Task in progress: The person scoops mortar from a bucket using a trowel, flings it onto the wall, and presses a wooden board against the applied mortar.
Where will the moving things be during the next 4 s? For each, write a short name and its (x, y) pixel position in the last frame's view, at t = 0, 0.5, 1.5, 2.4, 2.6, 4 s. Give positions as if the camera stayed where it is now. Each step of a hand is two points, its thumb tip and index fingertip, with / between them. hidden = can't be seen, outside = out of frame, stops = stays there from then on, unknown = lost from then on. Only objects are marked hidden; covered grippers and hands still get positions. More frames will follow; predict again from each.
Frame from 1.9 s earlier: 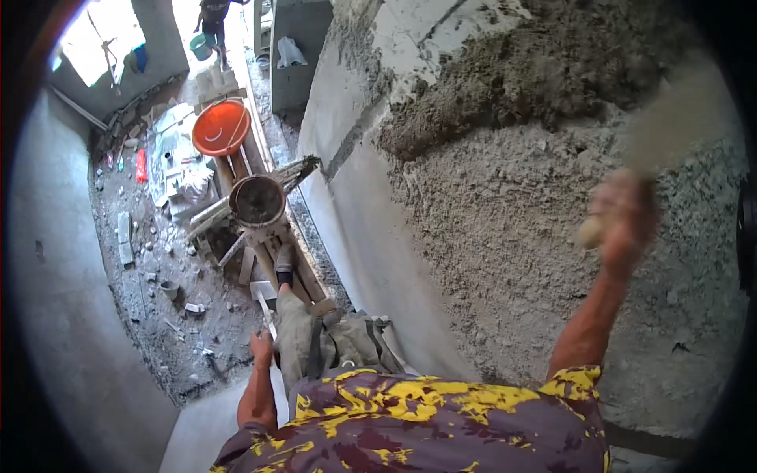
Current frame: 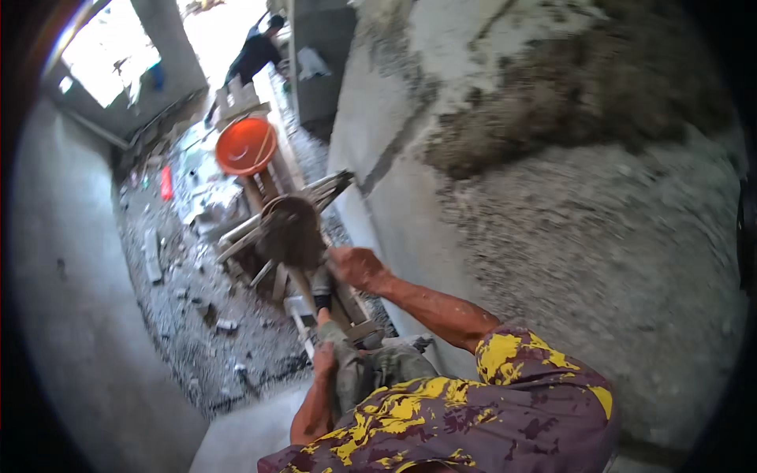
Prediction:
steel trowel with wooden handle: (297, 241) (328, 243) (382, 246) (323, 225) (324, 224) (676, 145)
left hand: (334, 334)/(324, 336) (314, 353)/(313, 357) (356, 352)/(332, 341) (347, 346)/(323, 343) (346, 344)/(323, 341) (289, 329)/(288, 329)
right hand: (341, 256)/(342, 250) (551, 311)/(541, 304) (401, 266)/(407, 263) (335, 229)/(342, 229) (333, 229)/(340, 228) (656, 278)/(652, 251)

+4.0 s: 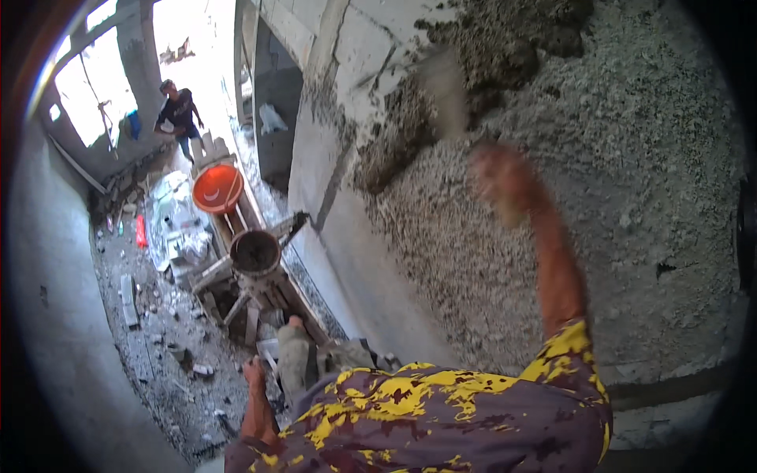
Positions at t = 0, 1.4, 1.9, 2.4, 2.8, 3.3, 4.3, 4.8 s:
steel trowel with wooden handle: (447, 101) (273, 265) (232, 289) (583, 64) (318, 131) (273, 261) (270, 265) (209, 249)
left hand: (255, 354)/(255, 357) (309, 359)/(288, 359) (303, 367)/(287, 367) (249, 349)/(242, 346) (270, 365)/(260, 362) (297, 353)/(276, 354) (307, 362)/(284, 365) (293, 348)/(279, 343)
right hand: (475, 186)/(469, 173) (277, 275)/(283, 271) (275, 294)/(268, 283) (575, 108)/(560, 111) (355, 172)/(354, 169) (274, 261)/(276, 260) (279, 274)/(285, 273) (250, 253)/(250, 245)

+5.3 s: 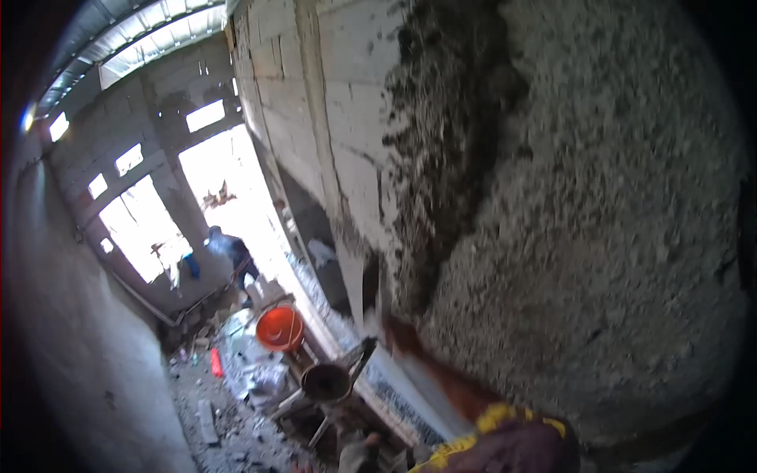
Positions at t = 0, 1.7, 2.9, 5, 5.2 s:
steel trowel with wooden handle: (371, 284) (356, 378) (424, 401) hidden hidden
left hand: (306, 451)/(297, 454) (373, 461)/(358, 464) outside (354, 300)/(338, 290) (327, 284)/(305, 269)
right hand: (379, 310)/(386, 307) (364, 384)/(368, 381) (441, 419)/(443, 415) outside unknown

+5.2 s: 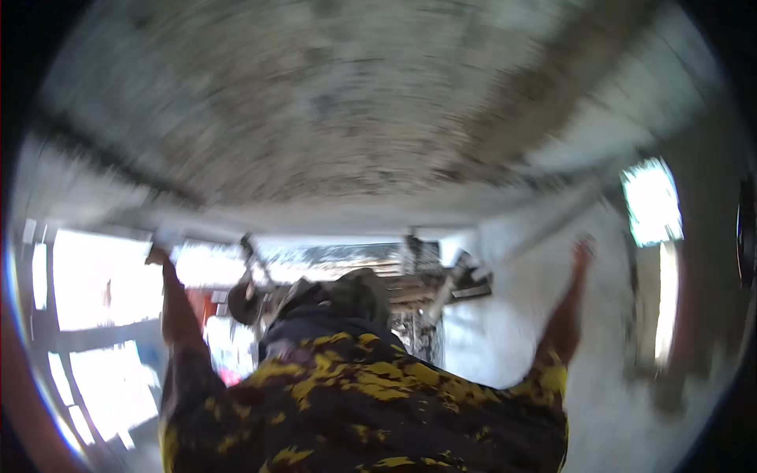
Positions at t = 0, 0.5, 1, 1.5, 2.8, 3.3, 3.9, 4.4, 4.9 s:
long wooden board: (544, 231) (557, 233) (550, 237) (543, 234) (244, 144) (156, 177) (126, 250) (123, 255) (166, 215)
left hand: (161, 227)/(145, 235) (102, 249)/(79, 264) (95, 246)/(70, 250) (110, 242)/(85, 244) (282, 241)/(258, 233) (212, 246)/(196, 246) (153, 254)/(141, 250) (169, 244)/(159, 244) (187, 219)/(179, 221)
right hand: (578, 232)/(584, 230) (611, 183)/(618, 186) (606, 190)/(614, 194) (627, 200)/(633, 187) (167, 255)/(152, 221) (79, 139)/(68, 107) (117, 89)/(106, 83) (174, 78)/(176, 57) (256, 76)/(268, 40)

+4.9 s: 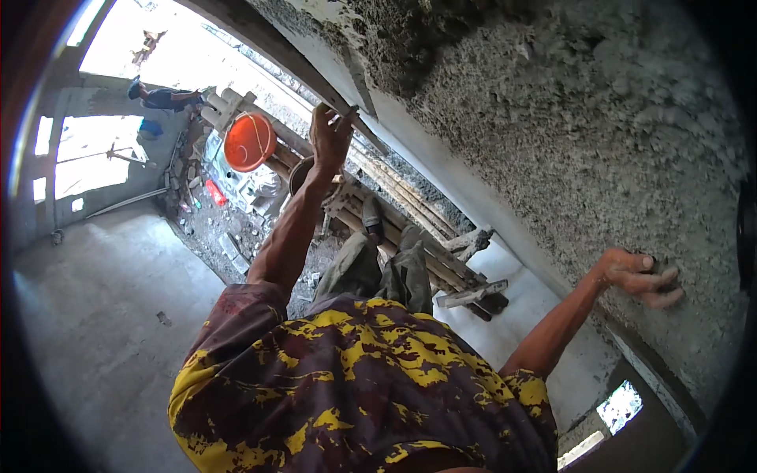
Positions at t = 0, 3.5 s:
long wooden board: (298, 66) (368, 45)
left hand: (348, 114)/(331, 104) (381, 100)/(367, 91)
right hand: (648, 258)/(675, 259) (554, 233)/(568, 240)

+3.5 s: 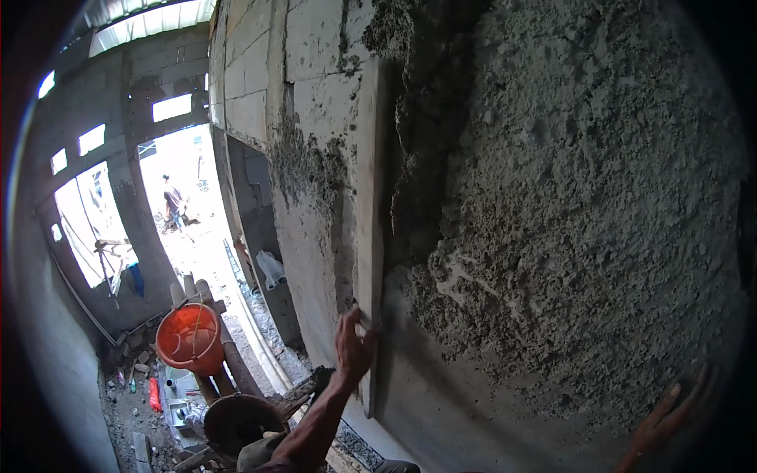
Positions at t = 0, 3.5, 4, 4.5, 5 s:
long wooden board: (371, 236) (357, 240) (349, 221) (372, 214) (376, 173)
left hand: (375, 325)/(359, 307) (376, 328)/(361, 316) (366, 324)/(351, 310) (376, 304)/(362, 279) (378, 257)/(371, 231)

